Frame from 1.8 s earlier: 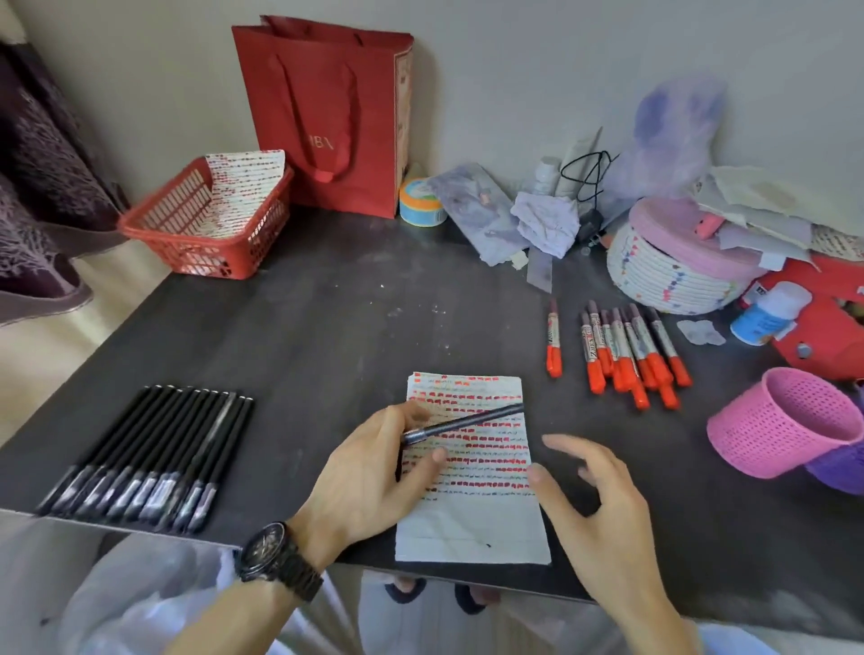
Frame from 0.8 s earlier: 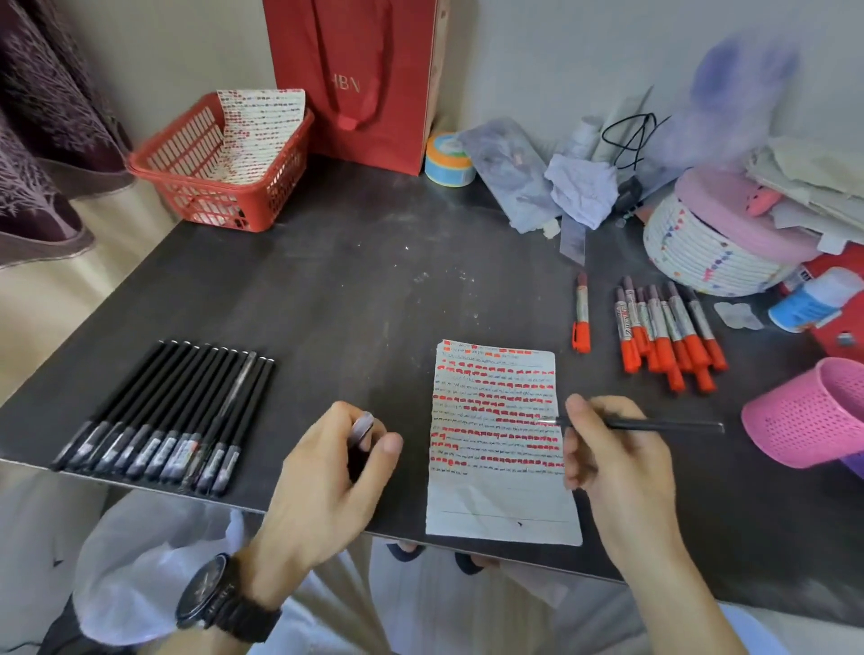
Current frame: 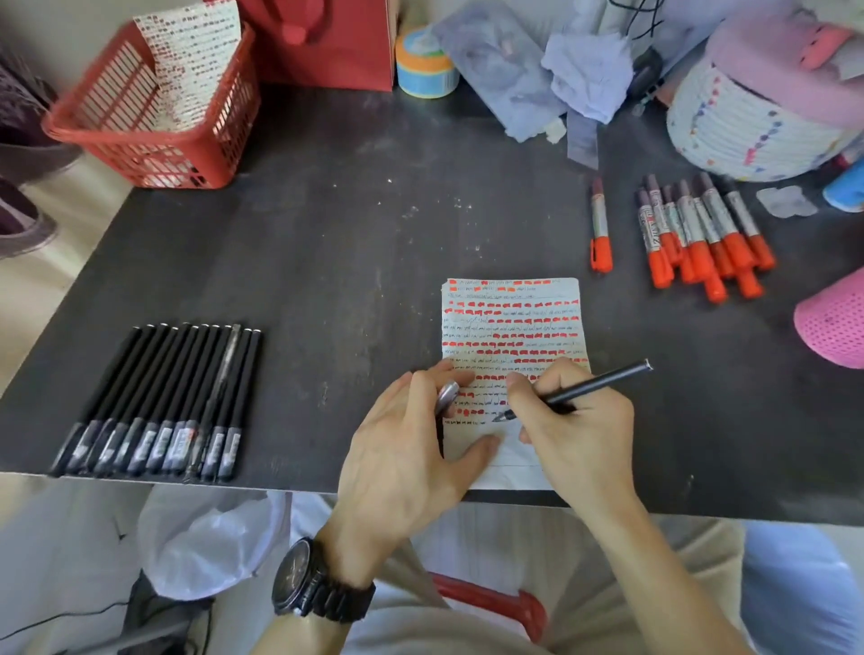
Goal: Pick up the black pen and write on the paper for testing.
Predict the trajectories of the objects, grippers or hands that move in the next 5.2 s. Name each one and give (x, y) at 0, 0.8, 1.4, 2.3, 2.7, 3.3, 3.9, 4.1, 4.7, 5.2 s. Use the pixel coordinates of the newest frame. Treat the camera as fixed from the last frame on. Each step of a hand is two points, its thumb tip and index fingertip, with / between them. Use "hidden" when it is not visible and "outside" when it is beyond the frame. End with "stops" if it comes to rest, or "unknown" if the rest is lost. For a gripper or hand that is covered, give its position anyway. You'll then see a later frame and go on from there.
black pen: (574, 390) (562, 396) (567, 396) (611, 378) (662, 378) (668, 399) (596, 426) (513, 433) (8, 402) (60, 402)
left hand: (495, 443)/(460, 384) (495, 445)/(460, 387) (493, 444)/(460, 384) (451, 392)/(460, 385) (467, 374)/(461, 361) (535, 382)/(530, 391) (509, 406)/(499, 425) (456, 453)/(455, 428) (3, 443)/(13, 419) (50, 430)/(69, 408)
right hand: (516, 377)/(533, 407) (509, 385)/(531, 415) (511, 384)/(532, 416) (583, 348)/(564, 361) (643, 353)/(598, 361) (631, 373)/(599, 387) (553, 408)/(535, 397) (478, 415)/(474, 428) (280, 449)/(279, 422) (283, 462)/(278, 443)

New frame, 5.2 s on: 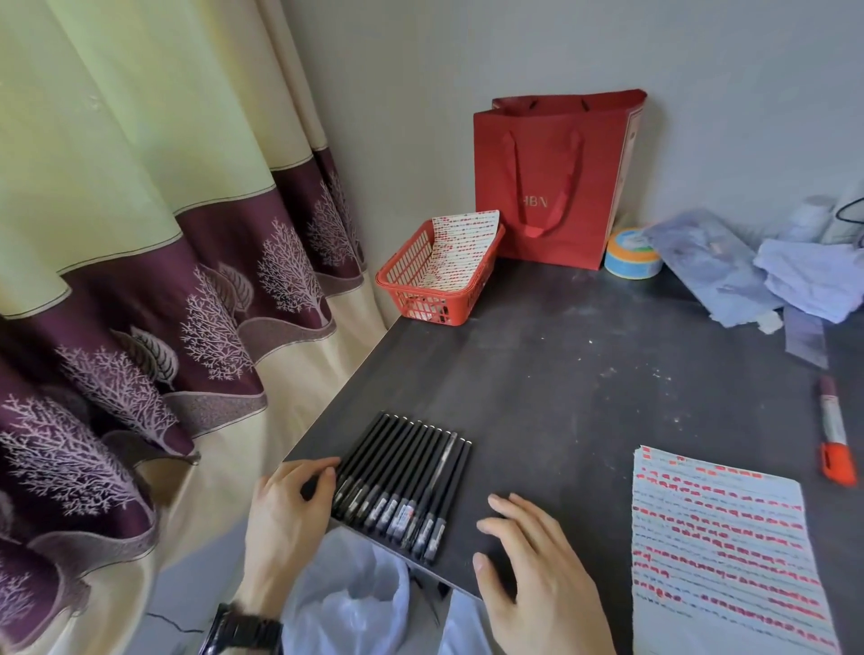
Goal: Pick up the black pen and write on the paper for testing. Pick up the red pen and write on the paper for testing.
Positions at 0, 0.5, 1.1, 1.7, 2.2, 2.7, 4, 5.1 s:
red marker pen: (833, 429) (833, 429) (833, 429) (833, 429) (833, 429) (833, 429) (809, 382) outside
left hand: (325, 472)/(339, 460) (327, 472)/(338, 461) (316, 482)/(324, 483) (443, 531)/(408, 448) (436, 526)/(412, 455) (520, 497)/(495, 435) (781, 407)/(781, 422) outside
right hand: (481, 565)/(476, 545) (480, 573)/(475, 540) (480, 570)/(475, 538) (481, 570)/(476, 538) (479, 574)/(473, 540) (547, 535)/(532, 495) outside/(855, 533) outside

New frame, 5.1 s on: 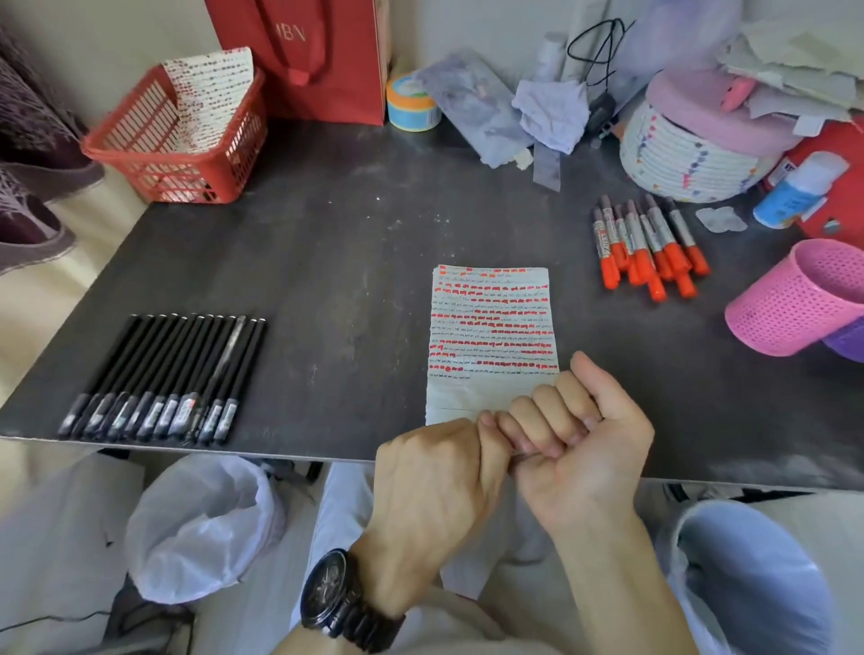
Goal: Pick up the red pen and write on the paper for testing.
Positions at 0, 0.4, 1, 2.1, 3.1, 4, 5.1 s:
red marker pen: (529, 425) (662, 396) (565, 330) (531, 353) (558, 333) (575, 384) (531, 407)
left hand: (478, 406)/(453, 468) (412, 404)/(407, 485) (470, 389)/(446, 360) (470, 394)/(443, 374) (441, 365)/(441, 372) (428, 380)/(447, 358) (475, 408)/(476, 384)
right hand: (568, 362)/(591, 429) (697, 316)/(708, 389) (530, 301)/(527, 328) (496, 340)/(505, 363) (534, 302)/(536, 339) (578, 386)/(547, 375) (548, 420)/(529, 397)

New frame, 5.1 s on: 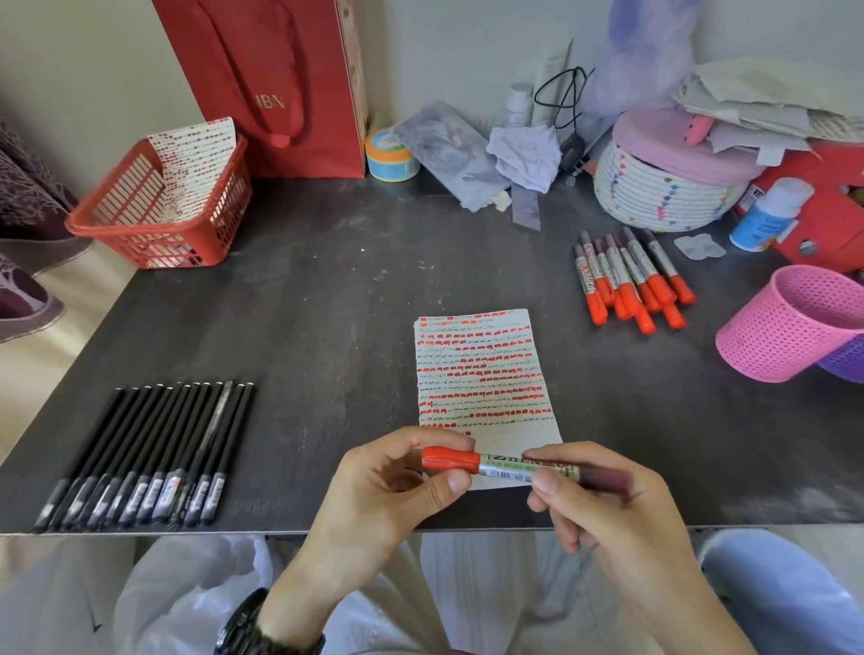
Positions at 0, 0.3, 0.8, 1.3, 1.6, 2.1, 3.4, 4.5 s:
red marker pen: (527, 470) (506, 471) (491, 483) (475, 451) (460, 481) (466, 524) (640, 410) (641, 421)
red marker pen: (589, 284) (589, 284) (589, 284) (589, 284) (589, 284) (589, 284) (589, 284) (523, 337)
left hand: (470, 472)/(469, 444) (446, 442)/(451, 433) (452, 435)/(459, 431) (430, 377)/(451, 356) (389, 347)/(381, 394) (402, 379)/(389, 433) (433, 401)/(430, 365) (428, 389)/(434, 368)
right hand: (546, 482)/(525, 454) (514, 499)/(513, 449) (504, 503)/(480, 499) (476, 467)/(458, 458) (465, 501)/(441, 485) (467, 530)/(442, 538) (624, 415)/(647, 405) (548, 399)/(544, 403)

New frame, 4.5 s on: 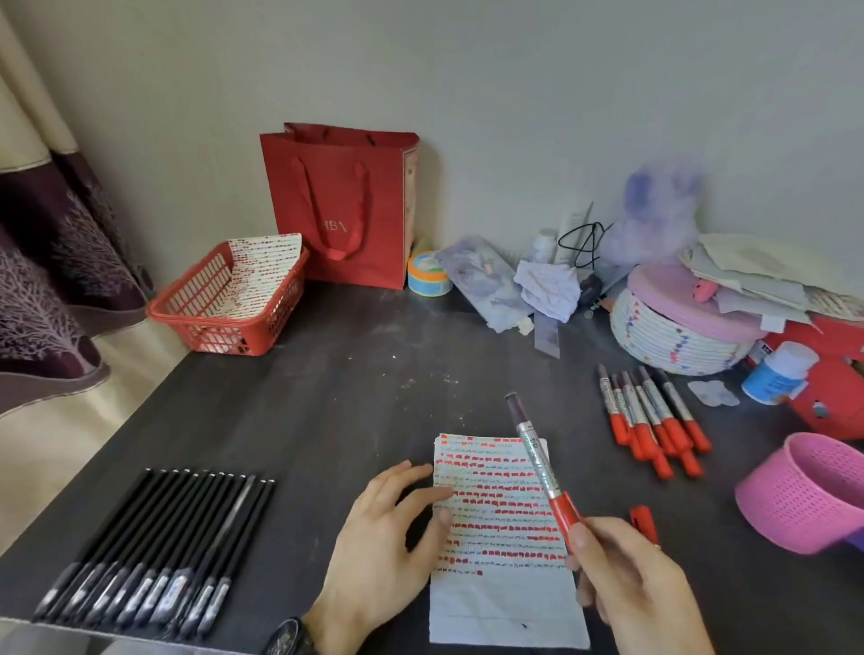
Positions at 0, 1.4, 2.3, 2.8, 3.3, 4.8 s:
red marker pen: (543, 469) (561, 624) (555, 590) (713, 512) (617, 520) (549, 549)
left hand: (447, 512)/(453, 486) (492, 592)/(458, 652) (503, 573)/outside (339, 502)/(343, 579) (487, 575)/(469, 512) (478, 592)/(466, 516)
right hand: (566, 541)/(562, 546) (569, 534)/(602, 624) (556, 517)/(598, 591) (699, 438)/(729, 504) (662, 481)/(593, 501) (517, 530)/(526, 557)

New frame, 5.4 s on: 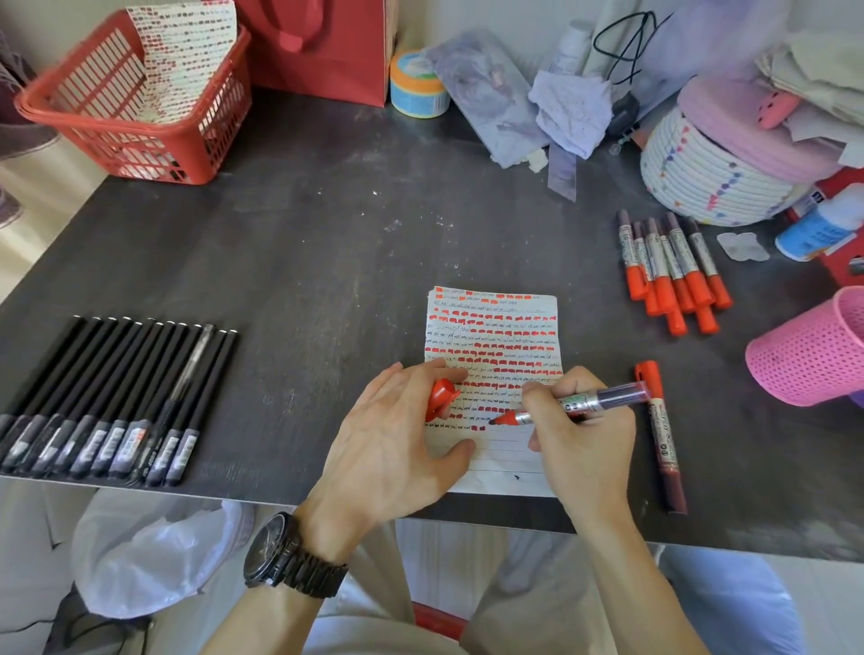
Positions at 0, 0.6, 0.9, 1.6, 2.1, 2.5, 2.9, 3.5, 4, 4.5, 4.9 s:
red marker pen: (570, 405) (593, 397) (566, 391) (542, 396) (539, 408) (508, 472) (487, 559) (505, 584) (495, 549) (554, 490) (733, 430)
left hand: (468, 444)/(461, 374) (446, 387)/(455, 373) (448, 395)/(427, 365) (474, 392)/(480, 374) (508, 326)/(522, 342) (473, 264)/(477, 330) (481, 354)/(424, 422) (501, 403)/(449, 462) (481, 393)/(461, 459) (510, 418)/(495, 363) (442, 374)/(432, 327)
right hand: (530, 382)/(543, 416) (586, 383)/(570, 385) (572, 370)/(547, 381) (572, 375)/(537, 379) (563, 404)/(508, 436) (511, 476)/(462, 511) (490, 565)/(440, 612) (526, 588)/(467, 637) (522, 565)/(467, 583) (575, 506)/(574, 503) (724, 441)/(726, 458)

